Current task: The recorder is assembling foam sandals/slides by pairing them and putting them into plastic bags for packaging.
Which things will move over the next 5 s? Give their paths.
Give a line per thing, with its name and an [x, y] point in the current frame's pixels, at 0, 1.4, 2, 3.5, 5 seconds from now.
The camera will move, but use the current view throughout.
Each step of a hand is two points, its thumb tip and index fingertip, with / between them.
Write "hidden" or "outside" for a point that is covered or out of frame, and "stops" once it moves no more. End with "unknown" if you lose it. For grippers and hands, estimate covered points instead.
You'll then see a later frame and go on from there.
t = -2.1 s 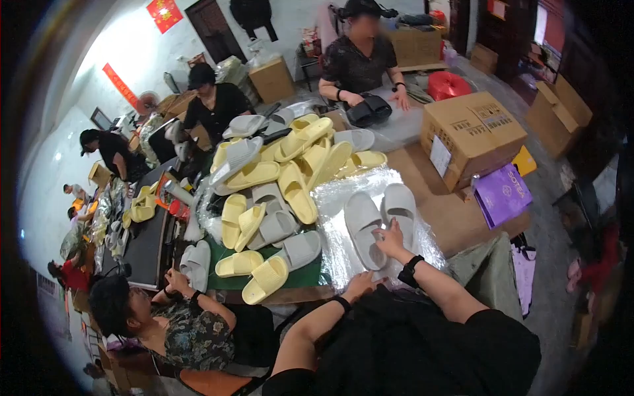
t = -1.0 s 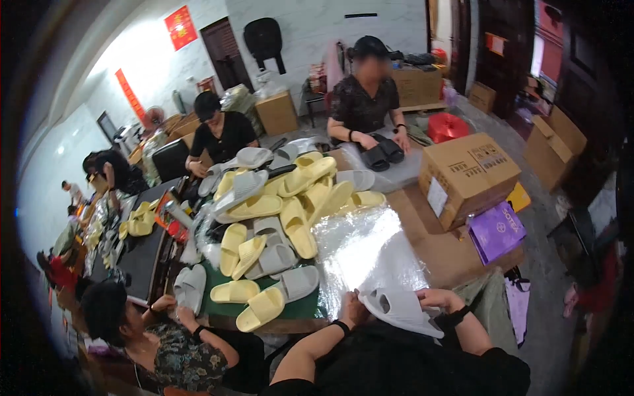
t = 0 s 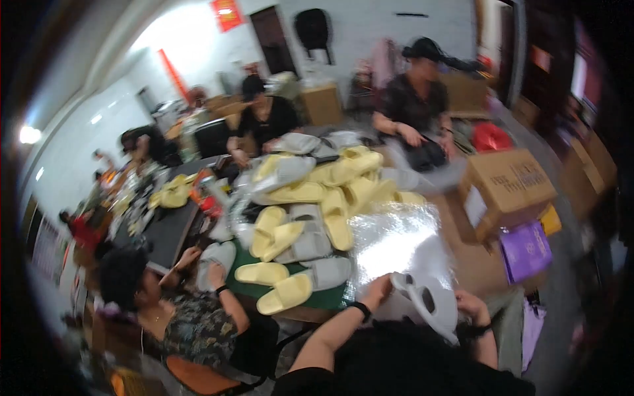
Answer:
pair of gray slides: [426, 305] [435, 248] [421, 250] [420, 271] [421, 282]
clear plastic bag: [398, 252] [416, 237] [408, 245] [421, 270] [427, 278]
left hand: [393, 280]/[399, 275] [437, 290]/[456, 276] [430, 284]/[442, 275] [420, 255]/[423, 241] [420, 275]/[414, 257]
right hand: [448, 307]/[441, 303] [435, 274]/[444, 260] [418, 279]/[423, 264] [445, 275]/[452, 260] [450, 261]/[446, 262]

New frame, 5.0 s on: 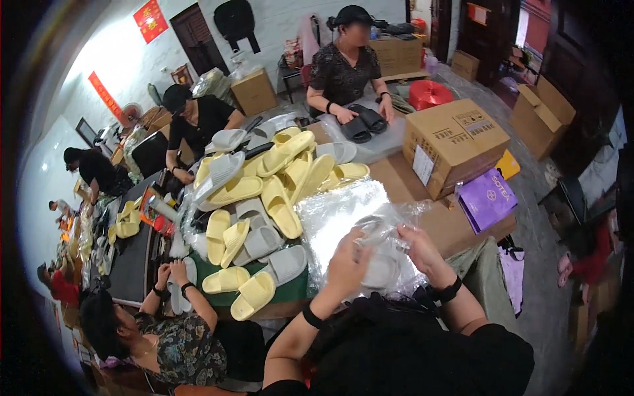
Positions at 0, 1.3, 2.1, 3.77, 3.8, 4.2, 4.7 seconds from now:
pair of gray slides: [379, 252] [399, 190] stops
pair of yellow slides: [241, 288] [241, 288] [238, 292] [269, 261] [275, 259] [335, 229] [356, 253]
clear plastic bag: [384, 247] [405, 197] stops
left hand: [371, 251]/[360, 234] [321, 271]/[318, 270] [247, 293]/[222, 297] [258, 259]/[268, 257] [266, 257]/[276, 256] [318, 225]/[334, 222] [344, 275]/[346, 272]
right hand: [401, 228]/[397, 230] [383, 265]/[402, 247] [355, 289]/[349, 277] [354, 295]/[349, 278] [353, 295]/[348, 278] [353, 295]/[349, 279] [352, 295]/[343, 281]

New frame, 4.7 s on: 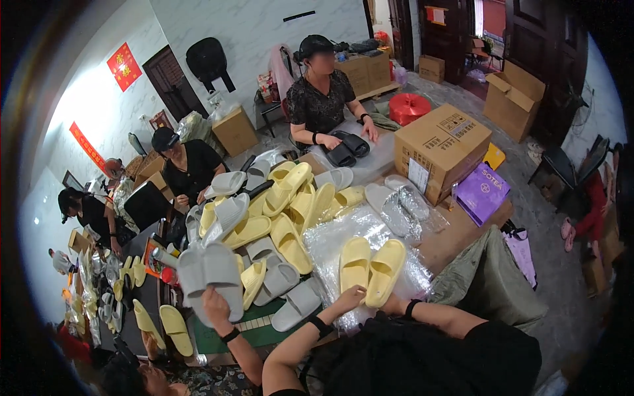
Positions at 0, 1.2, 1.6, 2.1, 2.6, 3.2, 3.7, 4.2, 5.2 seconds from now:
pair of yellow slides: [371, 270] [375, 268] [379, 267] [377, 266] [376, 263] [386, 269] [383, 275] [385, 273] [394, 256]
clear plastic bag: [362, 262] [362, 262] [362, 262] [362, 262] [362, 262] [362, 262] [362, 262] [347, 257] [347, 262]
left hand: [365, 293]/[365, 290] [372, 306]/[372, 295] [365, 311]/[363, 294] [363, 309]/[362, 300] [365, 309]/[368, 298] [375, 310]/[373, 294] [366, 307]/[364, 294] [357, 289]/[357, 284] [363, 304]/[368, 294]
right hand: [375, 311]/[364, 299] [393, 275]/[393, 265] [403, 259]/[404, 245] [374, 271]/[374, 266] [373, 273]/[377, 265] [391, 273]/[388, 262] [389, 280]/[385, 270] [392, 281]/[388, 267] [398, 265]/[395, 252]

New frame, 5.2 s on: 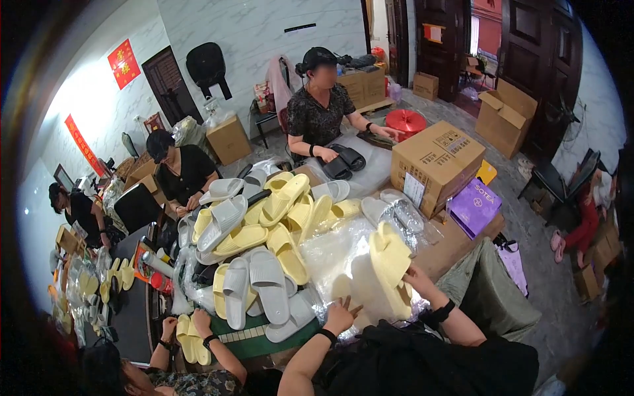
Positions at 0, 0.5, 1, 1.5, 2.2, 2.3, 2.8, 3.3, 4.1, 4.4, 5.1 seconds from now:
pair of yellow slides: [392, 267] [397, 303] [397, 302] [396, 278] [365, 260] [358, 273] [393, 280] [396, 278] [397, 202] [402, 218] [409, 223]
clear plastic bag: [349, 272] [344, 266] [344, 262] [350, 265] [368, 263] [362, 270] [395, 278] [399, 280] [402, 208] [408, 223] [416, 228]
left hand: [359, 315]/[364, 305] [354, 292]/[355, 286] [358, 283]/[359, 277] [376, 291]/[382, 272] [397, 286]/[407, 271] [382, 276]/[385, 261] [379, 260]/[383, 250] [402, 273]/[404, 268] [394, 295]/[395, 274] [388, 299]/[391, 287] [399, 298]/[399, 286]
right hand: [397, 276]/[394, 263] [408, 303]/[397, 297] [405, 303]/[396, 298] [393, 296]/[394, 287] [373, 272]/[376, 265] [380, 279]/[384, 271] [431, 269]/[440, 260] [428, 257]/[417, 265] [434, 195]/[426, 196] [446, 218]/[434, 223] [411, 247]/[421, 233]

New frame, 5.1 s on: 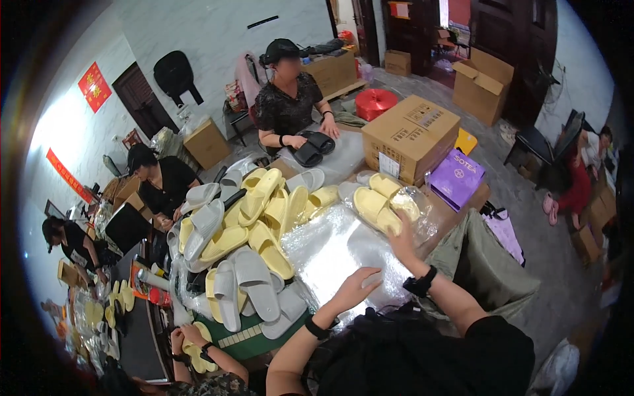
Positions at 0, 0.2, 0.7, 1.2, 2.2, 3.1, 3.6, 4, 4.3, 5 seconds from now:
pair of gray slides: [245, 288] [245, 288] [245, 288] [245, 288] [245, 288] [244, 288] [296, 271] [347, 265] stops
left hand: [381, 283]/[380, 270] [395, 300]/[392, 283] [368, 294]/[369, 282] [307, 259]/[303, 250] [291, 307]/[288, 298] [248, 287]/[237, 280] [282, 273]/[277, 266] [350, 268]/[345, 253] [353, 302]/[353, 299] [355, 302]/[358, 295]
right hand: [389, 229]/[398, 213] [336, 256]/[334, 234] [309, 298]/[289, 291] [322, 336]/[296, 318] [345, 299]/[334, 289] [367, 302]/[356, 290] [369, 306]/[357, 294] [378, 295]/[373, 290] [382, 285]/[381, 281] [368, 274]/[372, 266]

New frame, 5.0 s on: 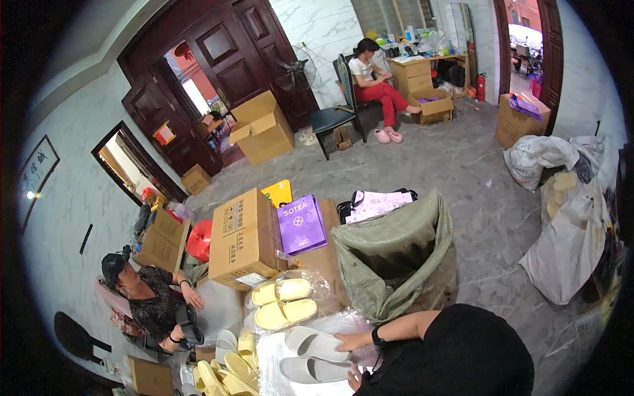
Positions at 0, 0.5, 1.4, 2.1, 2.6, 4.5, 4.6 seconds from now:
pair of gray slides: [317, 356] [325, 356] [316, 354] [311, 355] [312, 350] [368, 343] [367, 342]
left hand: [359, 365]/[354, 360] [361, 362]/[355, 355] [369, 367]/[365, 364] [372, 359]/[363, 356] [366, 359]/[356, 354] [358, 372]/[348, 369] [357, 373]/[346, 370]
right hand: [335, 347]/[332, 339] [352, 347]/[346, 337] [326, 322]/[307, 324] [336, 353]/[323, 350] [322, 346]/[308, 341] [372, 326]/[370, 335] [372, 326]/[370, 335]

